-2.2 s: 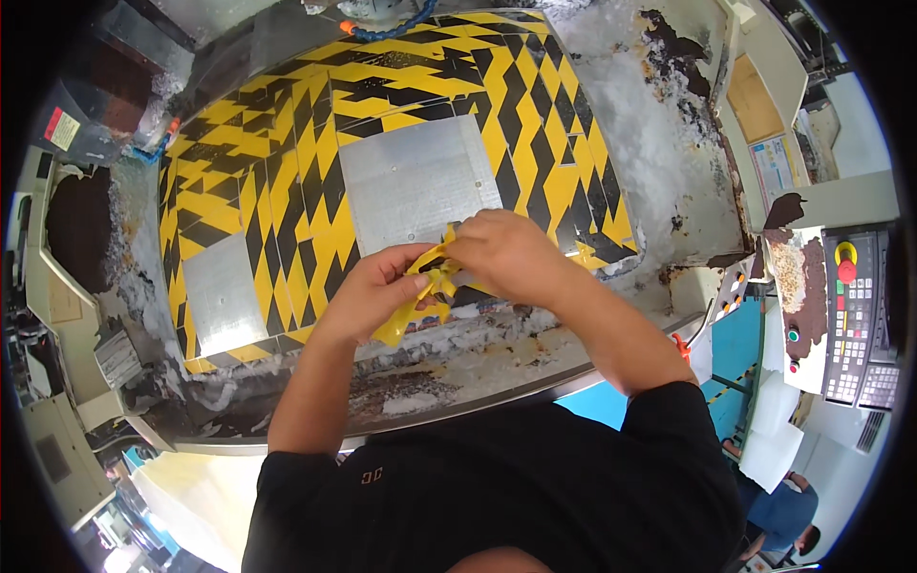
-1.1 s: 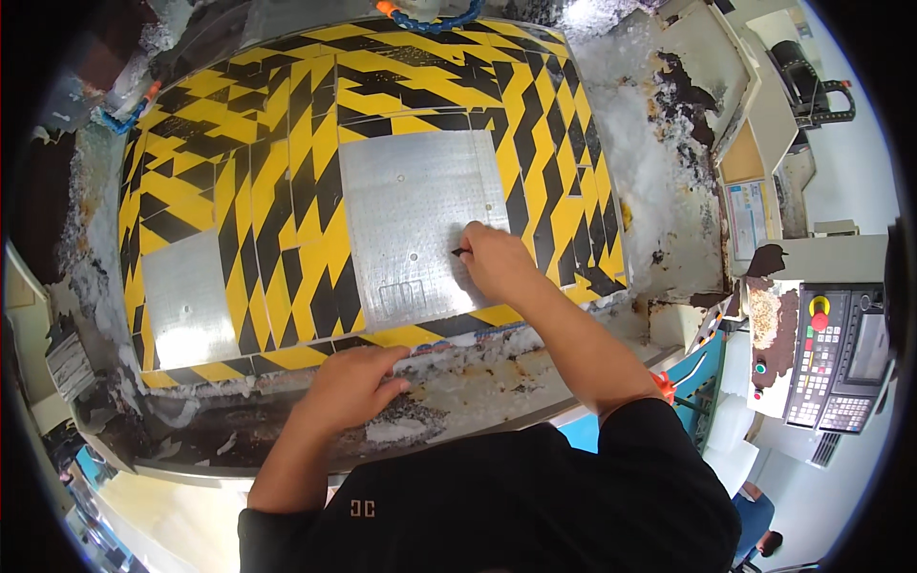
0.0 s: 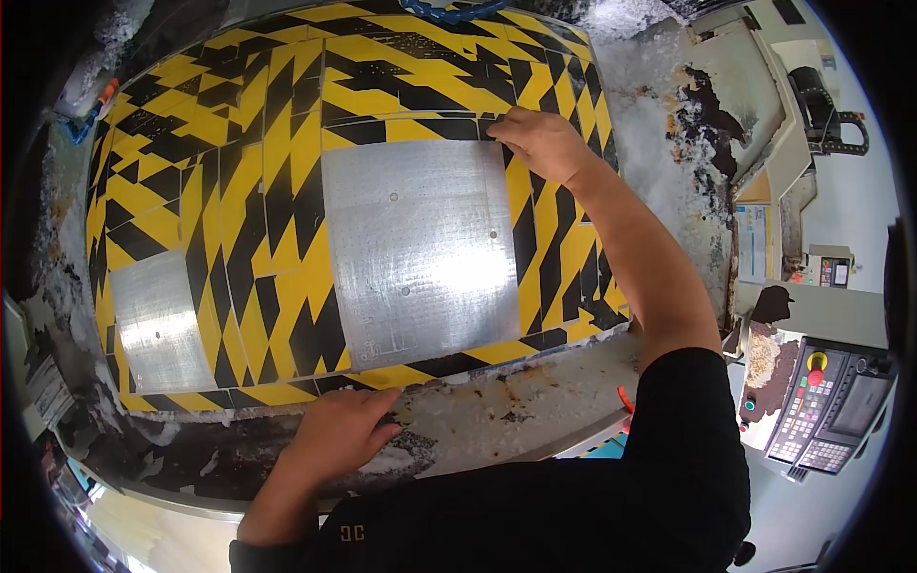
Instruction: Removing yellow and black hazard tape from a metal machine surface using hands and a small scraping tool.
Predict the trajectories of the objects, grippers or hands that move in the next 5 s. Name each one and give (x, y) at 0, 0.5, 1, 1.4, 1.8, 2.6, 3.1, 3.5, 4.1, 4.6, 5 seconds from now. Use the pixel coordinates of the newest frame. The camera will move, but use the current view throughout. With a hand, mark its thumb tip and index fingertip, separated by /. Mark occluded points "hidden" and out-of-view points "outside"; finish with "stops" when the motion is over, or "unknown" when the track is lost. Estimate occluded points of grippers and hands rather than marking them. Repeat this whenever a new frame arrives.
small dark scraper blade: (491, 135) (497, 137) (534, 133) (521, 163) (503, 160) (503, 161) (481, 139) (423, 237) (484, 160) (489, 144) (486, 156)
left hand: (398, 430)/(395, 394) (398, 429)/(396, 393) (395, 433)/(394, 397) (399, 431)/(397, 395) (396, 431)/(396, 395) (398, 430)/(395, 396) (394, 428)/(390, 396) (379, 394)/(373, 363) (389, 403)/(383, 374) stops
right hand: (507, 140)/(492, 132) (511, 139)/(496, 132) (541, 143)/(537, 133) (519, 150)/(527, 157) (508, 148)/(514, 157) (507, 148)/(512, 157) (482, 112)/(486, 121) (426, 202)/(431, 210) (493, 134)/(499, 144) (498, 116)/(500, 126) (498, 130)/(500, 136)

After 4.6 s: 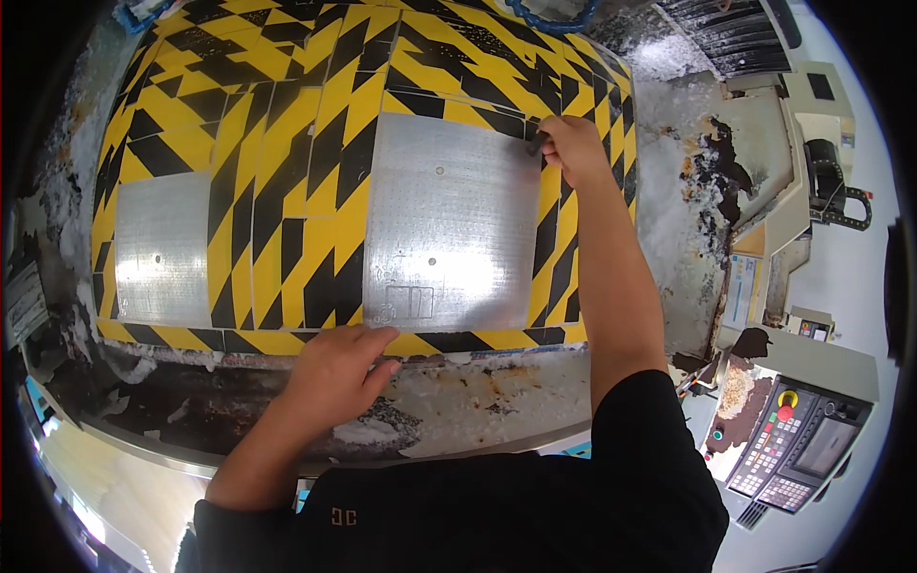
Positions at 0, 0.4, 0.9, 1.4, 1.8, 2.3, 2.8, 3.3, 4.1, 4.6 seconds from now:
small dark scraper blade: (536, 143) (534, 153) (420, 340) (523, 172) (533, 144) (525, 148) (523, 144) hidden hidden (485, 215)
tiny yellow tape scrap: hidden hidden (381, 329) (382, 326) (386, 328) (381, 331) (377, 334) (372, 336) (393, 346) hidden
left hand: (394, 366)/(394, 333) (394, 369)/(395, 336) (379, 339)/(377, 338) (379, 339)/(380, 326) (377, 341)/(382, 331) (375, 353)/(363, 355) (372, 348)/(372, 345) (380, 347)/(386, 326) (390, 358)/(383, 354) (387, 355)/(384, 352)
right hand: (542, 122)/(541, 132) (541, 135)/(540, 140) (413, 319)/(406, 306) (525, 177)/(526, 165) (536, 144)/(539, 141) (530, 153)/(528, 148) (529, 150)/(531, 148) (527, 140)/(535, 136) (415, 351)/(405, 340) (492, 217)/(487, 202)

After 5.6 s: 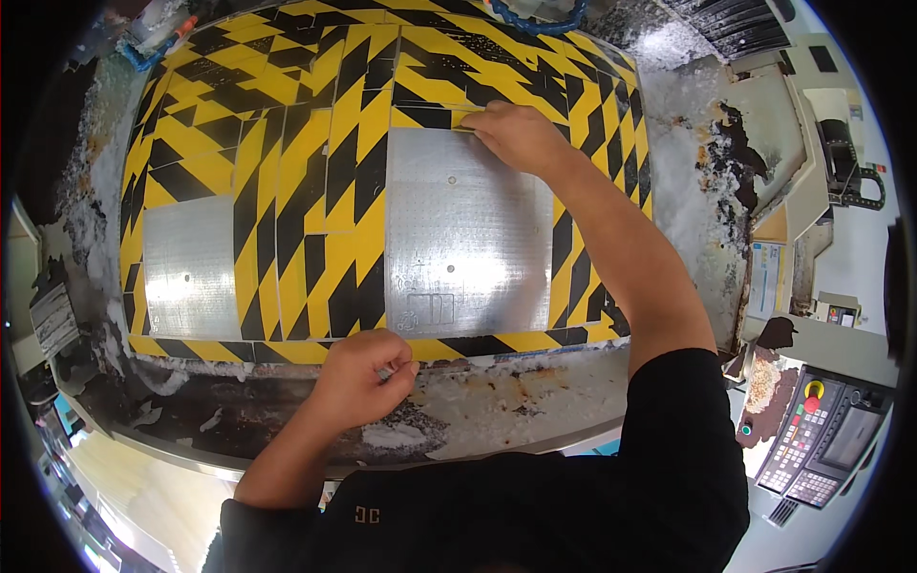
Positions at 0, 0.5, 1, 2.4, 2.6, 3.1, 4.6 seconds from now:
small dark scraper blade: (464, 127) (467, 128) (521, 132) (507, 156) (532, 159) (523, 153) (467, 324)
left hand: (413, 368)/(400, 367) (408, 368)/(394, 367) (408, 368)/(396, 367) (416, 375)/(405, 372) (413, 374)/(403, 371) (417, 374)/(407, 370) (380, 444)/(389, 437)
right hand: (483, 130)/(471, 122) (491, 131)/(476, 124) (542, 141)/(525, 130) (518, 147)/(519, 152) (541, 149)/(540, 156) (525, 137)/(528, 146) (412, 461)/(409, 452)

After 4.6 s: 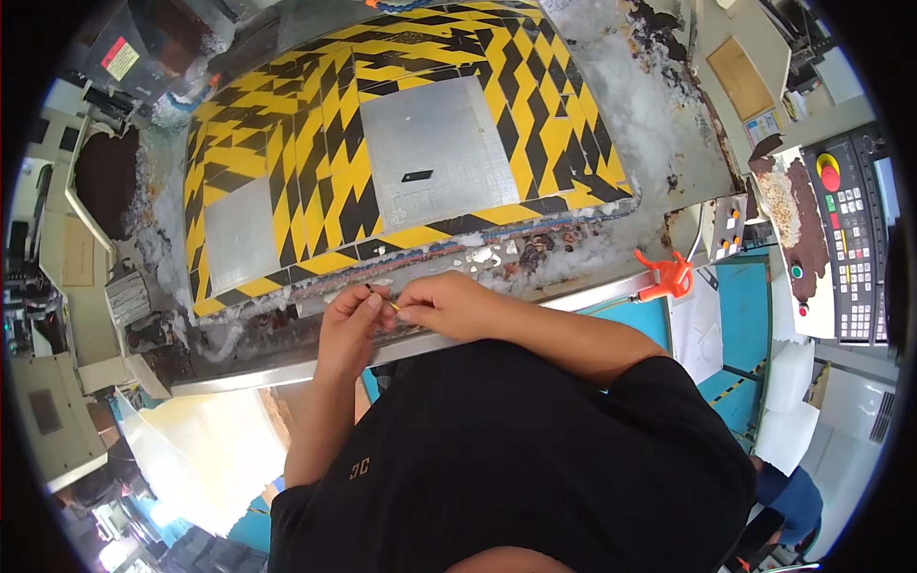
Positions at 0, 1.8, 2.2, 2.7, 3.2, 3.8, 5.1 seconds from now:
small dark scraper blade: (417, 176) (419, 179) (368, 164) (275, 189) (260, 174) (254, 181) (271, 152)
left hand: (374, 298)/(384, 294) (353, 267)/(350, 265) (338, 319)/(338, 311) (339, 338)/(347, 329) (348, 338)/(364, 329) (360, 342)/(369, 339) (364, 353)/(375, 352)
right hand: (405, 315)/(406, 313) (434, 184)/(432, 169) (391, 173)/(394, 168) (296, 201)/(298, 195) (281, 185)/(282, 178) (279, 190)/(284, 185) (282, 149)/(291, 153)

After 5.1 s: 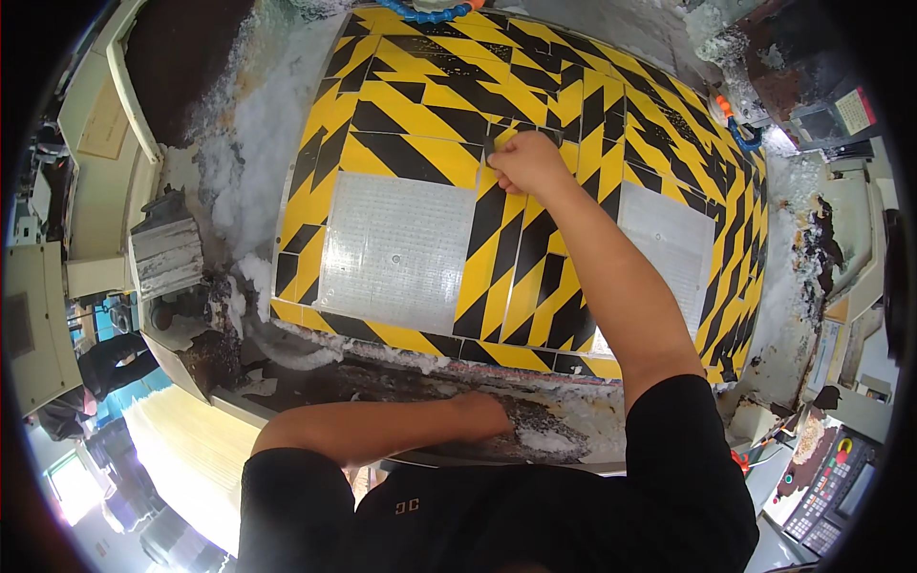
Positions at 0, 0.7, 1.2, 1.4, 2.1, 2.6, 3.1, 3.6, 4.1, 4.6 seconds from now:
small dark scraper blade: (490, 160) (541, 181) (577, 198) (626, 196) (467, 166) (465, 174) (656, 264) (660, 283) (661, 275) (651, 268)
strip of yellow and black tape: (411, 158) (411, 158) (411, 158) (387, 151) (398, 155) (401, 152) (373, 156) (307, 175) (210, 136) hidden
left hand: (486, 431)/(494, 430) (500, 409)/(504, 402) (473, 163)/(453, 164) (468, 158)/(457, 154) (448, 165)/(438, 169) (452, 152)/(436, 164) (349, 156)/(332, 158) (256, 206)/(238, 210) (181, 165)/(182, 149) (204, 181)/(192, 149)
right hand: (493, 155)/(497, 162) (476, 167)/(477, 180) (585, 193)/(585, 200) (621, 206)/(618, 216) (483, 176)/(490, 175) (473, 186)/(478, 190) (652, 277)/(650, 287) (658, 292)/(654, 301) (658, 282)/(656, 290) (652, 278)/(651, 283)

